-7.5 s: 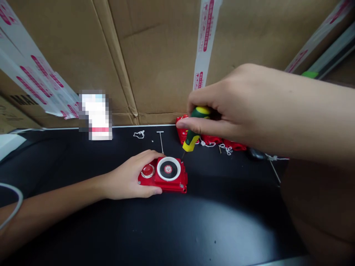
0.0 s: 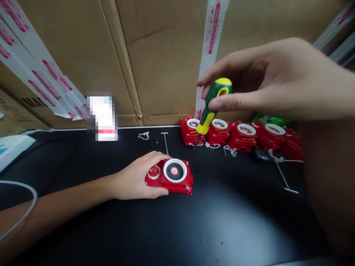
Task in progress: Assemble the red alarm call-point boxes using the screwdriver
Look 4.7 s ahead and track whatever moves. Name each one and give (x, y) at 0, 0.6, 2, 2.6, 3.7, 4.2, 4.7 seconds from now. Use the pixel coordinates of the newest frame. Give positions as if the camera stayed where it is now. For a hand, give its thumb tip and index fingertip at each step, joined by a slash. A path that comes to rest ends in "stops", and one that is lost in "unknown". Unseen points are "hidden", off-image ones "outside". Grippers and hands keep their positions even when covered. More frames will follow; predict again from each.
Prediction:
green and yellow screwdriver: hidden (205, 159) (159, 142) (242, 150) (219, 166) (223, 171) (211, 162)
red alarm box with white ring: (170, 177) (169, 176) (168, 202) (169, 186) (169, 186) (169, 186) (170, 182)
left hand: (167, 194)/(172, 163) (168, 195)/(172, 167) (163, 224)/(174, 184) (166, 205)/(174, 173) (166, 203)/(173, 171) (166, 204)/(172, 171) (167, 198)/(170, 168)

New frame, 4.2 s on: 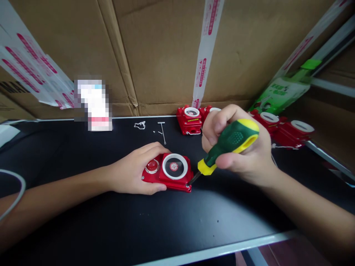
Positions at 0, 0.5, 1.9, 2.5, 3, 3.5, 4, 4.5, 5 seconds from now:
green and yellow screwdriver: (225, 149) (212, 140) (213, 148) (208, 144) (211, 154) (213, 155) (216, 152) (214, 151) (215, 155)
right hand: (214, 164)/(219, 134) (205, 159)/(209, 134) (195, 187)/(207, 150) (191, 186)/(202, 152) (187, 189)/(210, 163) (196, 194)/(202, 166) (200, 205)/(200, 166) (189, 191)/(199, 162) (199, 185)/(192, 161)

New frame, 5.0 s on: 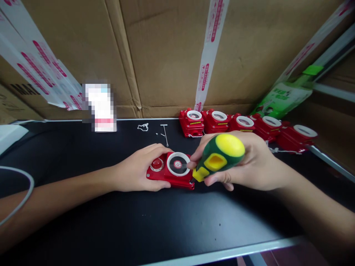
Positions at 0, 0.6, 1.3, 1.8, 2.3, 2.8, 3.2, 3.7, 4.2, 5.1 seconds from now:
green and yellow screwdriver: (217, 157) (214, 155) (217, 158) (212, 155) (209, 148) (214, 149) (216, 150) (219, 151) (218, 152) (213, 146)
right hand: (202, 186)/(195, 163) (190, 200)/(207, 172) (201, 185)/(197, 175) (190, 199)/(201, 173) (196, 183)/(197, 165) (202, 192)/(192, 170) (194, 186)/(199, 169) (200, 187)/(198, 162) (201, 191)/(200, 166) (204, 188)/(206, 178)

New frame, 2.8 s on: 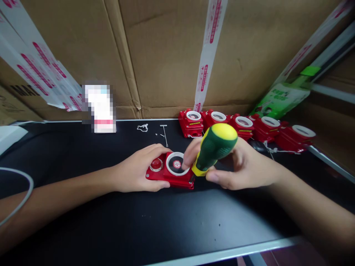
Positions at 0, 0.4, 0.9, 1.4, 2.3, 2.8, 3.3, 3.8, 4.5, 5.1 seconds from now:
green and yellow screwdriver: (214, 149) (215, 150) (218, 151) (217, 152) (212, 146) (212, 147) (218, 151) (231, 160) (216, 144) (225, 151)
right hand: (201, 192)/(191, 170) (194, 187)/(199, 169) (200, 187)/(198, 162) (200, 191)/(200, 166) (203, 188)/(206, 178) (197, 180)/(195, 164) (204, 180)/(197, 179) (202, 199)/(192, 172) (209, 171)/(194, 168) (200, 190)/(196, 165)

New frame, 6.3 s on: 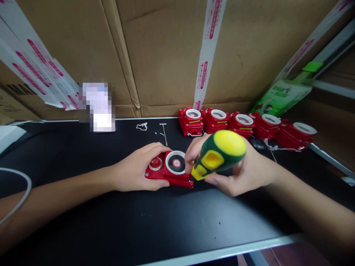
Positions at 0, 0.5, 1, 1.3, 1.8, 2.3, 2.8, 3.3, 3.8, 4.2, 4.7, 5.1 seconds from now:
green and yellow screwdriver: (217, 155) (228, 144) (214, 140) (222, 141) (213, 143) (195, 140) (199, 149) (196, 150) (187, 146) (189, 145) (192, 144) (192, 147)
red alarm box with white ring: (170, 168) (170, 169) (170, 169) (170, 169) (170, 169) (162, 169) (157, 175) stops
left hand: (167, 184)/(172, 157) (168, 184)/(172, 156) (167, 185)/(172, 157) (168, 184)/(172, 156) (168, 184)/(171, 155) (161, 185)/(162, 156) (155, 194)/(157, 160) (153, 193)/(155, 161) stops
right hand: (200, 187)/(191, 164) (201, 191)/(193, 165) (201, 181)/(190, 160) (206, 187)/(199, 172) (201, 171)/(197, 169) (180, 178)/(182, 153) (179, 183)/(178, 169) (185, 176)/(176, 167) (181, 168)/(175, 169) (180, 169)/(176, 168) (181, 171)/(178, 166) (186, 171)/(174, 161)

